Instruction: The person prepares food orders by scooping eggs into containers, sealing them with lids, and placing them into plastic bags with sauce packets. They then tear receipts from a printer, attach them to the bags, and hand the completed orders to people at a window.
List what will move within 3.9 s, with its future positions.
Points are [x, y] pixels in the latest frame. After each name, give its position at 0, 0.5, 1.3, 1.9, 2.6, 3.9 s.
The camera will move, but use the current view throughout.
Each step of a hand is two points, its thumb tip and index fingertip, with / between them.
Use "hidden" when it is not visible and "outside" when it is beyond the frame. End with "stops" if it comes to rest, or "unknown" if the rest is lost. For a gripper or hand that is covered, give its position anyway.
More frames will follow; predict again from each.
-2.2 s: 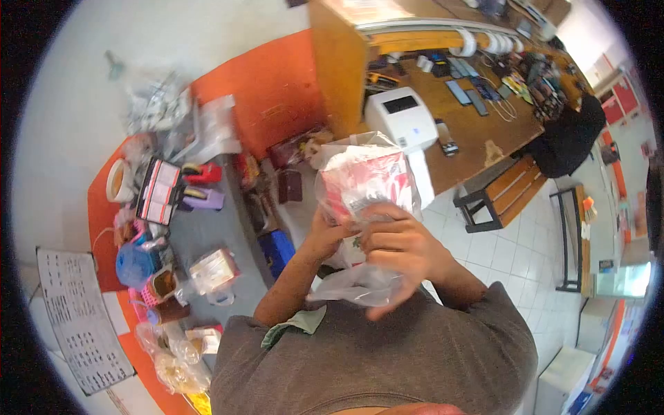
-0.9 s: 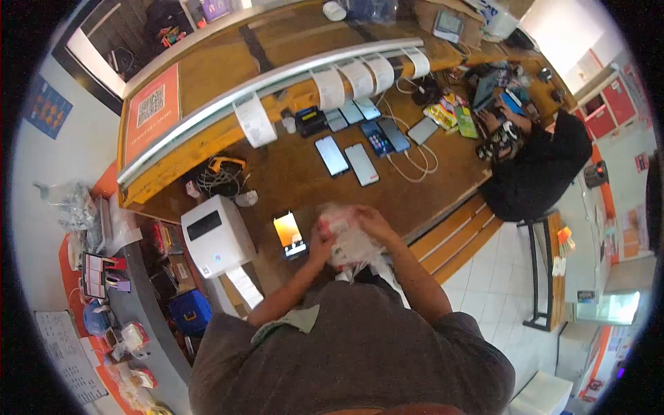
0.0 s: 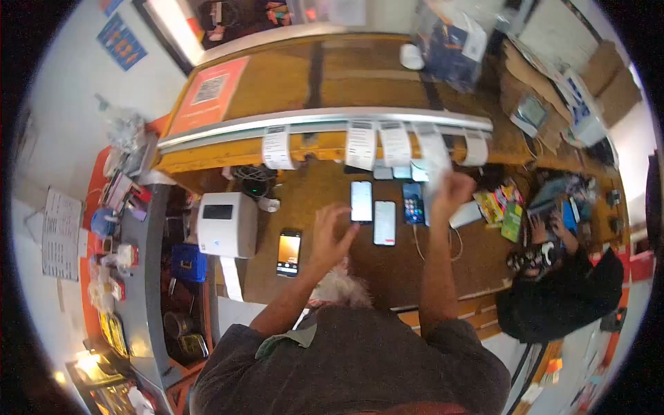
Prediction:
long receipt with QR code: [436, 158] [182, 316] [124, 333] [120, 257] [118, 254] [117, 283]
left hand: [354, 225]/[348, 210] [170, 309]/[174, 298] [117, 331]/[121, 326] [114, 251]/[119, 250] [114, 255]/[120, 254] [119, 282]/[125, 273]
right hand: [444, 176]/[452, 180] [190, 326]/[185, 319] [131, 215]/[133, 213] [147, 212]/[148, 208] [135, 204]/[139, 202] [113, 304]/[115, 306]

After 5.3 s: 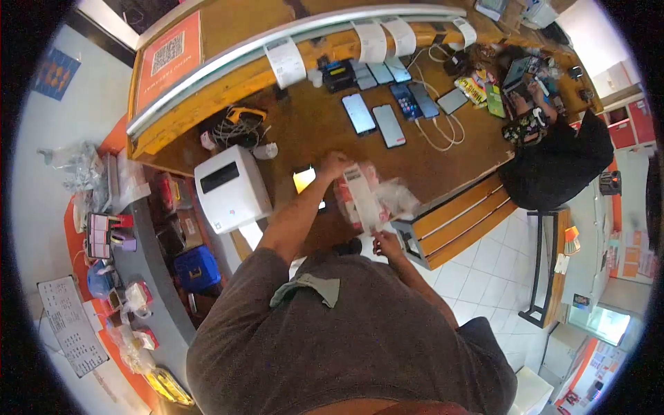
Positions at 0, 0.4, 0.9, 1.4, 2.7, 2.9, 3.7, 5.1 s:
red food boxes in clear plastic bag: [360, 199] [370, 210] [459, 75] [483, 103] outside outside outside hidden
long receipt with QR code: [363, 197] [375, 210] [480, 62] [492, 96] outside outside outside hidden
white order receipt: hidden hidden hidden hidden [183, 85] [187, 92] [222, 96] hidden
left hand: [351, 163]/[346, 163] [357, 186]/[353, 192] [392, 21]/[395, 21] outside [172, 100]/[141, 66] [174, 98]/[155, 67] [225, 93]/[205, 83] [295, 391]/[279, 393]
right hand: [373, 232]/[371, 237] [385, 227]/[389, 219] [492, 101]/[468, 87] [504, 130]/[502, 121] [213, 108]/[210, 105] [214, 112]/[214, 112] [260, 132]/[259, 123] [247, 391]/[259, 393]

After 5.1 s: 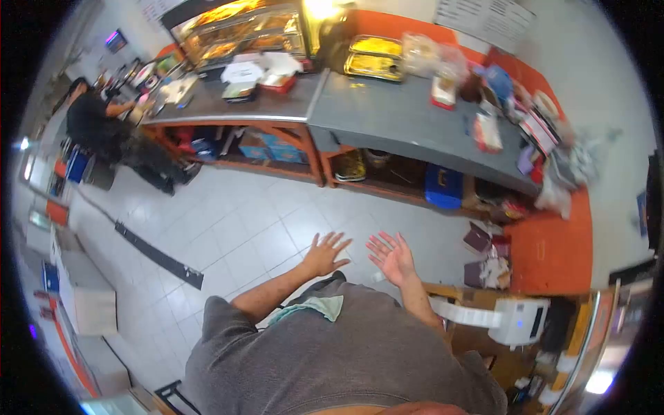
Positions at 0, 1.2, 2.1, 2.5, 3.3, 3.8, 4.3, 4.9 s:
short order slip: hidden hidden hidden hidden [380, 71] [389, 72] [338, 116] [337, 114]
orange takeaway box with dark glazed chicken: [240, 89] [232, 75] [370, 110] [421, 120] stops
orange takeaway box with golden chicken: hidden [251, 73] [228, 96] [358, 115] [384, 117] stops
blue pen: hidden hidden [465, 125] [465, 125] [465, 125] [425, 113] [372, 103] [346, 118]
left hand: [351, 267]/[354, 242] [203, 94]/[206, 97] [214, 92]/[214, 91] [344, 97]/[343, 102] [379, 60]/[376, 54] [385, 60]/[385, 59] [333, 113]/[333, 110] [331, 122]/[332, 109]
right hand: [403, 232]/[382, 232] [253, 94]/[255, 100] [395, 122]/[394, 131] [437, 132]/[440, 136] [454, 134]/[455, 136] [464, 128]/[466, 121] [376, 100]/[373, 97] [343, 111]/[343, 112]

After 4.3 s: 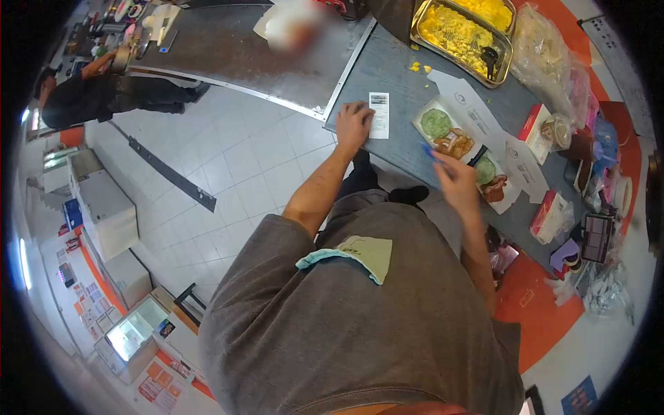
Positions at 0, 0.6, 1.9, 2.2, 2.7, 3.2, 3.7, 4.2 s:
blue pen: [433, 156] [385, 135] [386, 110] stops
black serving spoon: [490, 59] [490, 59] [477, 28] [459, 21] [440, 28] [474, 29] [456, 135] [502, 61]
left hand: [370, 118]/[371, 112] [363, 135]/[369, 113] [429, 46]/[414, 35] [427, 46]/[412, 33] [424, 33]/[419, 30] [414, 43]/[417, 47] [381, 84]/[387, 90] [430, 50]/[422, 45]
right hand: [439, 166]/[438, 153] [385, 135]/[384, 132] [465, 32]/[464, 33] [457, 35]/[459, 34] [443, 33]/[442, 34] [480, 36]/[479, 40] [457, 155]/[460, 150] [504, 79]/[504, 76]

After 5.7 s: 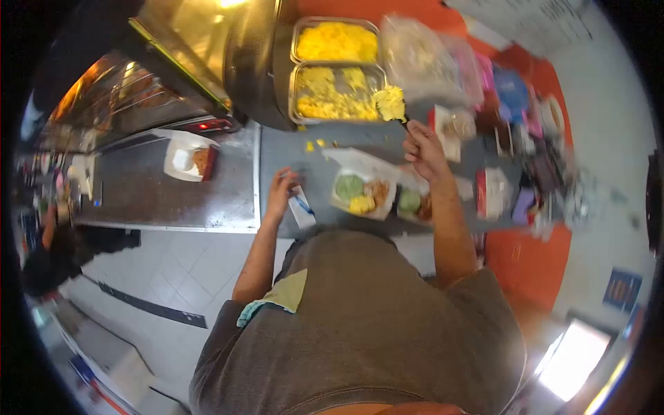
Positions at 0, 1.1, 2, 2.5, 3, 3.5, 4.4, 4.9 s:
black serving spoon: [395, 110] [362, 100] stops
blue domed food cover: [510, 93] [510, 93] [510, 93] [510, 93] [510, 93] [510, 93] [521, 91] [563, 116]
clear packet of green leaves: hidden hidden hidden hidden hidden hidden [454, 67] [502, 79]
left hand: [289, 174]/[290, 168] [337, 190]/[331, 184] [384, 175]/[376, 166] [373, 186]/[366, 179] [339, 247]/[327, 239] [359, 215]/[355, 206] [459, 81]/[456, 80] [503, 76]/[500, 74]
right hand: [411, 124]/[411, 129] [375, 105]/[377, 108] [468, 57]/[470, 56] [473, 102]/[469, 93] [453, 69]/[453, 70] [504, 110]/[502, 104] [531, 90]/[530, 85] [574, 114]/[575, 113]

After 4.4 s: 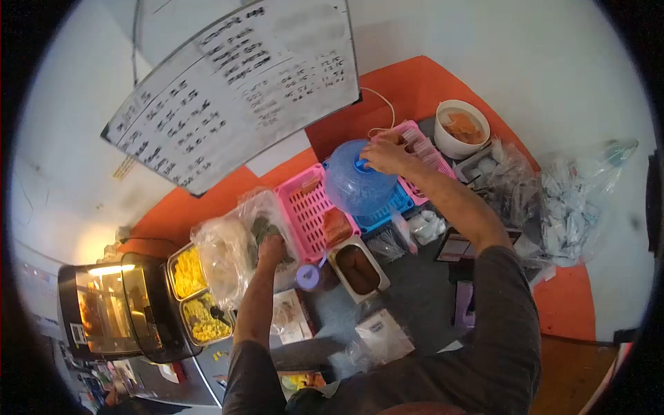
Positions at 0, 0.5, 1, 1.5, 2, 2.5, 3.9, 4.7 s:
orange takeaway box with dark glazed chicken: [307, 384] [307, 384] [307, 384] [307, 384] [307, 384] [307, 384] [301, 378] [323, 374]
blue domed food cover: [360, 178] [469, 117] stops
clear packet of green leaves: [268, 232] [261, 254] [258, 344] [254, 394] [282, 398] hidden hidden hidden
dark sauce packet: hidden hidden hidden hidden [343, 291] [266, 375] [251, 375] [251, 375]
left hand: [281, 242]/[281, 240] [258, 249]/[257, 248] [245, 338]/[243, 334] [242, 394]/[241, 391] [275, 395]/[262, 389] [240, 387]/[236, 385] [284, 390]/[285, 378] [301, 387]/[293, 379]
right hand: [367, 166]/[364, 159] [481, 95]/[482, 92] [415, 109]/[416, 105] [363, 160]/[367, 161] [330, 312]/[329, 304] [260, 389]/[259, 387] [311, 405]/[293, 393] [335, 369]/[338, 359]

